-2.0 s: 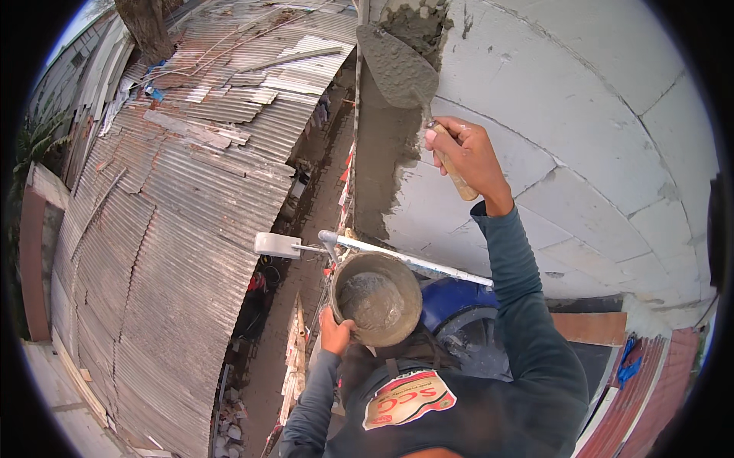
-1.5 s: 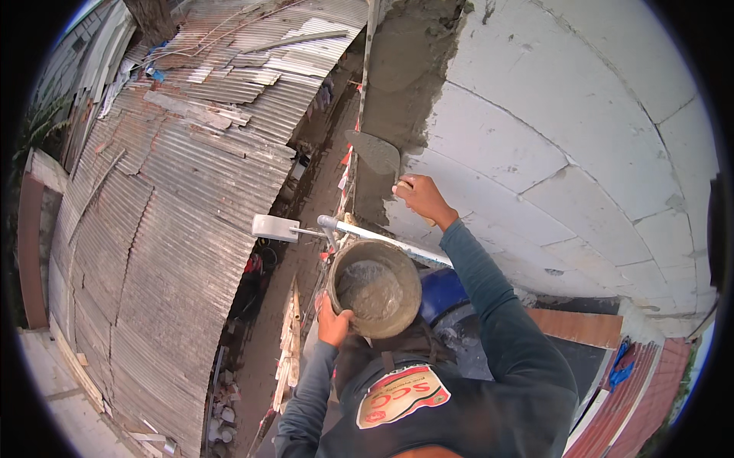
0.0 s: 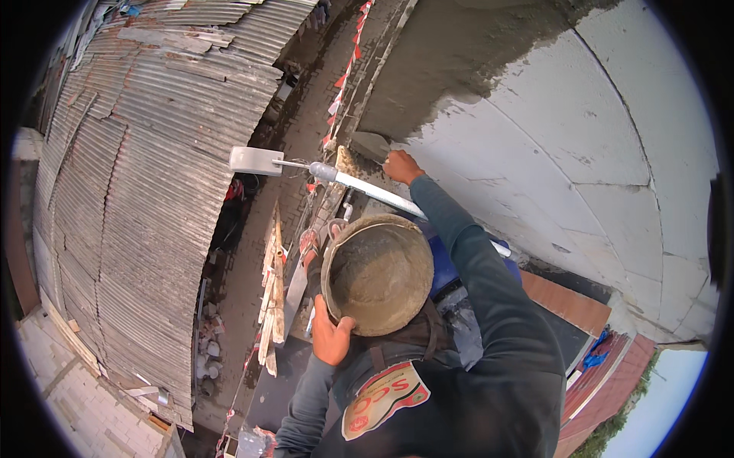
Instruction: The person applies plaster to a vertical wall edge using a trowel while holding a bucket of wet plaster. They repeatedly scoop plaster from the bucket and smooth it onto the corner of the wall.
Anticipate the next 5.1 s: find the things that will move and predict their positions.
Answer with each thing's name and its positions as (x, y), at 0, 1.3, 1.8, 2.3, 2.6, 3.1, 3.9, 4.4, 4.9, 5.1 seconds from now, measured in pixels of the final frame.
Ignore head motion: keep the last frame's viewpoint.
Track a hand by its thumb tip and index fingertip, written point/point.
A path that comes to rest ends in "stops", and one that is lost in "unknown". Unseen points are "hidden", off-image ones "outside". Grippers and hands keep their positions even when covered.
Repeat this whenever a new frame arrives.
wooden-handled trowel: (375, 149) (392, 133) (413, 115) (421, 137) (396, 139) (382, 140) (395, 126) (405, 113) (434, 99) (456, 101)
left hand: (347, 318)/(335, 296) (344, 309)/(332, 286) (345, 305)/(333, 279) (343, 299)/(329, 277) (346, 306)/(326, 274) (351, 305)/(334, 284) (353, 301)/(337, 286) (354, 299)/(336, 277) stops
right hand: (385, 165)/(390, 163) (409, 164)/(412, 161) (429, 155)/(432, 142) (438, 179)/(444, 171) (411, 172)/(415, 166) (394, 168)/(399, 164) (406, 165)/(412, 155) (419, 158)/(425, 151) (451, 152)/(454, 143) (474, 164)/(474, 153)

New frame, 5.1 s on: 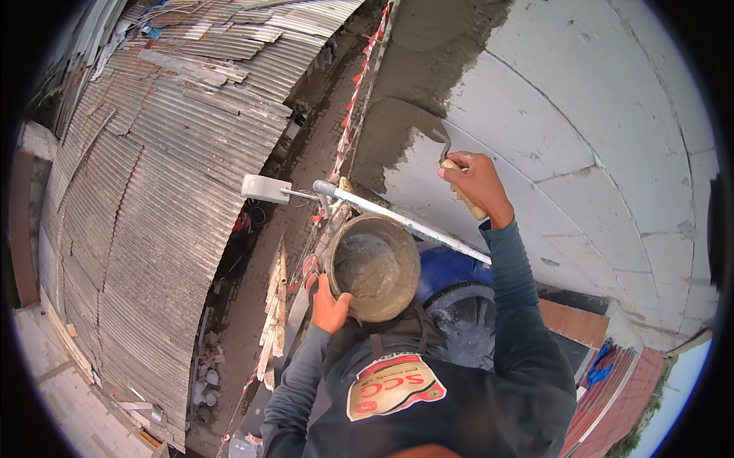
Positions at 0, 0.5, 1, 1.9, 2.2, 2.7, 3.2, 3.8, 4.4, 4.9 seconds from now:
wooden-handled trowel: (427, 125) (398, 139) (425, 121) (443, 101) (408, 148) (401, 172) (384, 159) (379, 144) (390, 150) (401, 137)
right hand: (442, 172)/(445, 166) (412, 175)/(420, 172) (437, 169)/(441, 165) (450, 159)/(455, 153) (426, 188)/(430, 179) (421, 192)/(427, 192) (397, 187)/(405, 183) (390, 164)/(395, 171) (404, 180)/(412, 173) (416, 168)/(425, 165)

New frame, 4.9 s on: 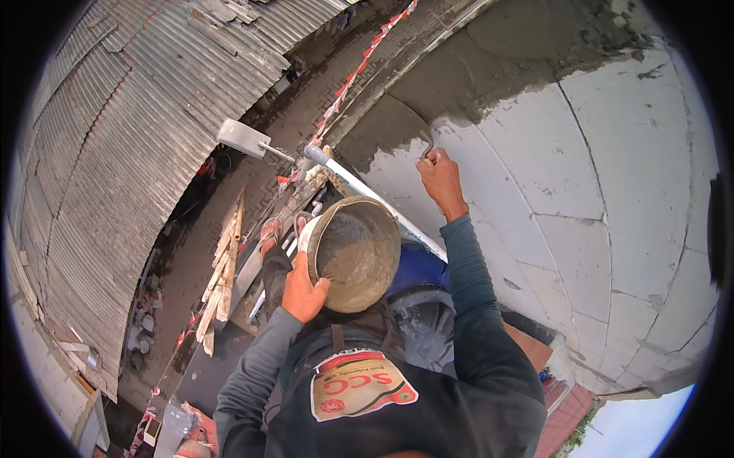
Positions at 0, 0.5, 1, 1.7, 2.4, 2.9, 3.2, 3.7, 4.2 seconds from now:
round plaster bucket: (352, 254) (353, 254) (354, 254) (353, 253) (325, 262) (324, 267) stops
wooden-handled trowel: (413, 124) (448, 110) (431, 121) (467, 99) (423, 97) (410, 93) (405, 93) (400, 99) (392, 97)
left hand: (322, 279)/(311, 256) (321, 277)/(309, 252) (321, 277)/(311, 252) (321, 276)/(308, 250) (292, 300)/(284, 274) (292, 306)/(284, 283) stops
right hand: (419, 160)/(428, 160) (451, 154)/(458, 156) (438, 165)/(448, 164) (466, 152)/(475, 151) (394, 136)/(396, 136) (381, 121)/(383, 121) (380, 119)/(382, 120) (373, 126)/(377, 126) (369, 123)/(372, 123)

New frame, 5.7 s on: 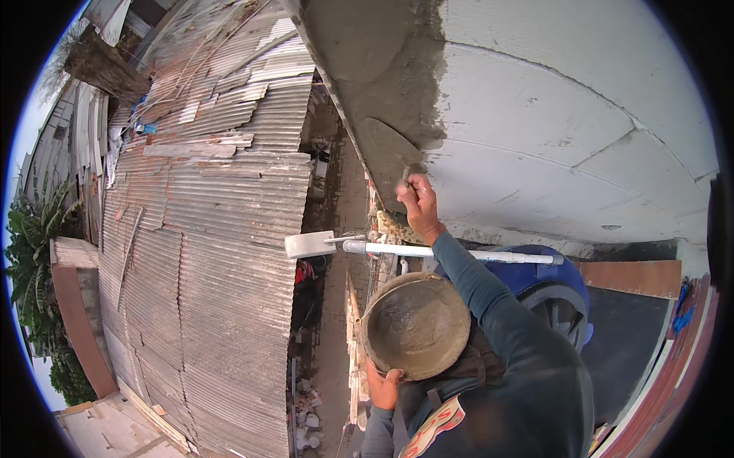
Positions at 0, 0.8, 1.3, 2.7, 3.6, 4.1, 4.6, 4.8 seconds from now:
round plaster bucket: (415, 326) (421, 321) (424, 313) (430, 315) (427, 312) (423, 313) (423, 331) (422, 333)
wooden-handled trowel: (393, 151) (412, 186) (428, 95) (436, 325) (443, 310) (434, 317) (419, 211) (409, 222)
left hand: (398, 371)/(384, 352) (402, 363)/(388, 347) (405, 350)/(383, 331) (415, 352)/(394, 331) (411, 349)/(397, 334) (405, 351)/(388, 334) (408, 377)/(393, 355) (408, 381)/(395, 361)
right hand: (400, 186)/(404, 182) (440, 209)/(440, 197) (477, 161)/(480, 144) (463, 330)/(462, 322) (474, 315)/(487, 318) (481, 317)/(493, 325) (451, 219)/(464, 228) (434, 223)/(447, 230)

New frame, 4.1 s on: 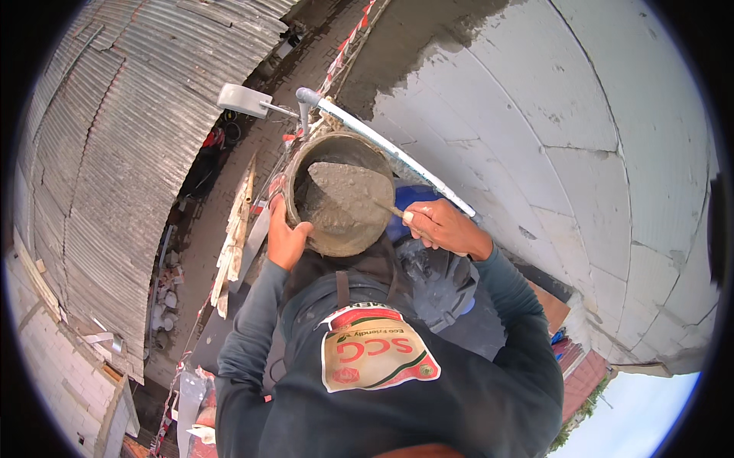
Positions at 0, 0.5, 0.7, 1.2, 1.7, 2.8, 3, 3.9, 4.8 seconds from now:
round plaster bucket: (339, 195) (335, 209) (333, 211) (337, 213) (339, 210) (340, 209) stops
wooden-handled trowel: (360, 194) (386, 99) (364, 110) (383, 96) (372, 107) (389, 86) (364, 109) (391, 88) (416, 80)
left hand: (305, 226)/(294, 201) (302, 253)/(294, 223) (301, 257)/(294, 230) (304, 264)/(289, 223) (305, 261)/(288, 216) (306, 257)/(290, 215) (307, 256)/(290, 214) (310, 250)/(293, 210) (309, 245)/(302, 217)
right hand: (408, 214)/(413, 231) (413, 121)/(418, 137) (388, 122)/(395, 136) (410, 100)/(409, 116) (387, 118)/(392, 130) (405, 112)/(405, 123) (403, 110)/(401, 130) (389, 117)/(400, 111) (415, 118)/(425, 114)

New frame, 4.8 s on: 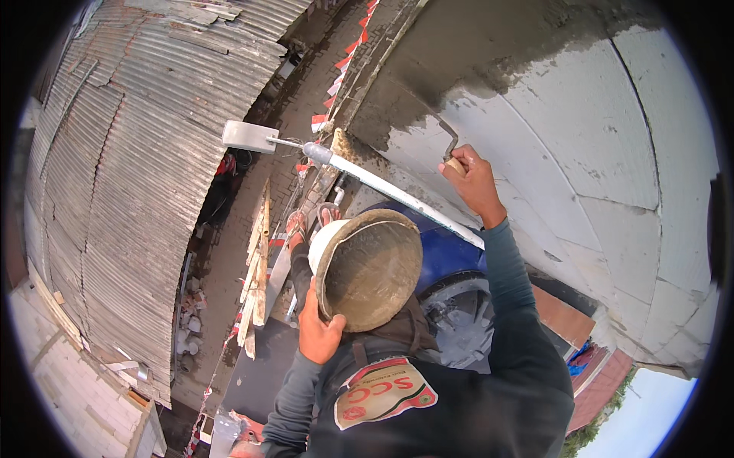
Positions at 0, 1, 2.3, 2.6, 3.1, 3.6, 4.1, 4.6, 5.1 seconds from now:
wooden-handled trowel: (435, 118) (396, 136) (401, 129) (424, 123) (375, 142) (379, 139) (387, 132) (382, 147) (378, 131)
left hand: (336, 315)/(326, 286) (335, 318)/(325, 286) (339, 318)/(315, 276) stops
right hand: (437, 164)/(447, 156) (412, 168)/(417, 161) (407, 163)/(416, 157) (431, 166)/(439, 161) (393, 161)/(399, 165) (398, 155)/(401, 157) (410, 150)/(410, 158) (406, 161)/(408, 163) (399, 149)/(399, 154)

